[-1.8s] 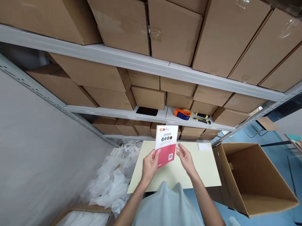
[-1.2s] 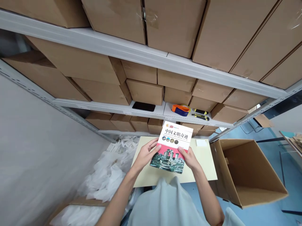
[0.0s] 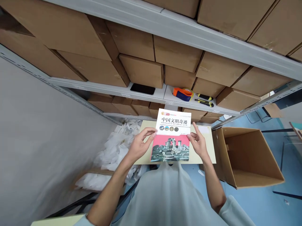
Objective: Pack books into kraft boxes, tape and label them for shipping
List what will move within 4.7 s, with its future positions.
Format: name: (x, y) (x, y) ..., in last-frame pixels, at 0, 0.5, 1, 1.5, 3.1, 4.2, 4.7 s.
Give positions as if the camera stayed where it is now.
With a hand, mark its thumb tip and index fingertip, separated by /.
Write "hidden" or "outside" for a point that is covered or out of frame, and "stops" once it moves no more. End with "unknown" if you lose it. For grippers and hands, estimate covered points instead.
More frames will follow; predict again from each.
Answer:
pink and white book: (172, 136) (176, 132) (169, 149) (153, 138) hidden hidden hidden
left hand: (156, 134)/(154, 134) (165, 130)/(163, 133) (159, 147)/(159, 145) (141, 143)/(143, 138) (146, 153)/(149, 151) stops
right hand: (188, 135)/(187, 126) (190, 134)/(187, 143) (180, 146)/(177, 144) (158, 139)/(163, 132) (151, 148)/(151, 148) (152, 148)/(152, 147) (151, 149)/(151, 150)

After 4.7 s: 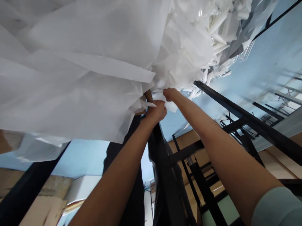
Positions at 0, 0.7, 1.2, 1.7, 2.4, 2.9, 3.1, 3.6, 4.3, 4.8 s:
white foam wrapping sheet: (163, 100) (254, 112) outside (238, 206) (235, 206) (229, 197) (227, 192) (238, 208) (238, 207) (224, 197)
left hand: (164, 107)/(166, 105) (259, 180)/(236, 117) unknown

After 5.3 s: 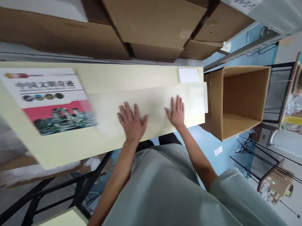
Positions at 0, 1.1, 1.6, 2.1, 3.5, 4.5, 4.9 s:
pink and white book: (51, 102) outside (122, 114) (130, 113) (131, 113) (161, 105) (150, 108)
white foam wrapping sheet: (151, 108) (87, 119) (87, 119) (118, 115) (150, 108) (186, 98) (171, 103)
right hand: (167, 108)/(173, 98) (28, 131)/(58, 110) (136, 118)/(142, 117) (146, 118)/(148, 118) (120, 132)/(122, 126) (177, 109)/(174, 103) (166, 114)/(165, 104)

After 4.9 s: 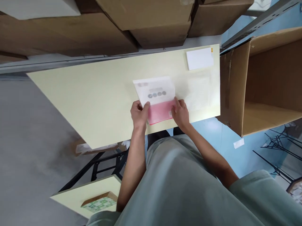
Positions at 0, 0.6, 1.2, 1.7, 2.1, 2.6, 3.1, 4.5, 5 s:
pink and white book: (156, 100) (146, 104) (150, 104) (183, 101) (176, 100) (102, 108) (71, 94) (65, 103) (65, 103)
white foam wrapping sheet: (170, 97) (151, 104) (159, 103) (181, 100) (174, 99) (90, 110) (57, 94) (62, 100) (62, 100)
left hand: (147, 103)/(145, 105) (153, 109)/(148, 109) (140, 109)/(138, 110) (179, 105)/(178, 104) (162, 101)/(162, 99) (90, 115)/(83, 108) (53, 104)/(54, 97) outside outside
right hand: (174, 106)/(173, 96) (156, 105)/(153, 101) (167, 111)/(165, 106) (193, 99)/(190, 94) (187, 100)/(189, 91) (112, 114)/(113, 94) (84, 107)/(87, 91) (106, 219)/(106, 195) outside

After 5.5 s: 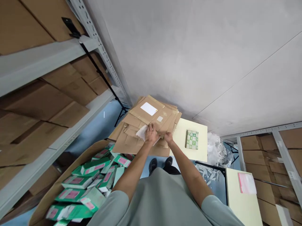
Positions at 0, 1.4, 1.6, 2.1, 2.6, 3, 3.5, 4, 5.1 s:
small kraft box with white label: (147, 132) (234, 165) (255, 188) (283, 224) outside outside outside outside outside
left hand: (159, 133)/(155, 124) (215, 163)/(212, 163) (241, 183)/(236, 178) outside outside/(293, 220) (282, 225)/(276, 211) outside/(280, 223) outside outside
right hand: (161, 132)/(161, 133) (251, 203)/(243, 196) outside/(259, 225) outside outside outside outside outside outside

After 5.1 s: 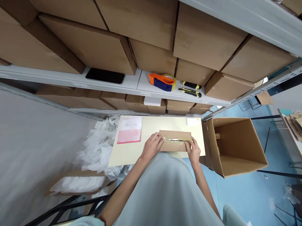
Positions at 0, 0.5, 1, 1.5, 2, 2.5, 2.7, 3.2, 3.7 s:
small kraft box with white label: (175, 141) (175, 139) (163, 140) (168, 140) (164, 144) stops
orange and blue tape dispenser: (162, 82) (162, 82) (162, 82) (162, 82) (162, 82) (158, 81) (162, 89) (164, 128) (162, 142)
left hand: (163, 140)/(163, 141) (164, 136)/(161, 136) (151, 139)/(147, 139) (157, 140)/(154, 138) (160, 113)/(161, 106) (153, 98)/(155, 90) (152, 114)/(153, 108) (156, 144)/(159, 140) (151, 138)/(154, 134)
right hand: (186, 142)/(187, 141) (190, 137)/(189, 137) (180, 138)/(179, 138) (183, 141)/(182, 139) (175, 113)/(173, 108) (162, 87)/(161, 82) (162, 97)/(163, 93) (159, 139)/(159, 131) (164, 153)/(165, 145)

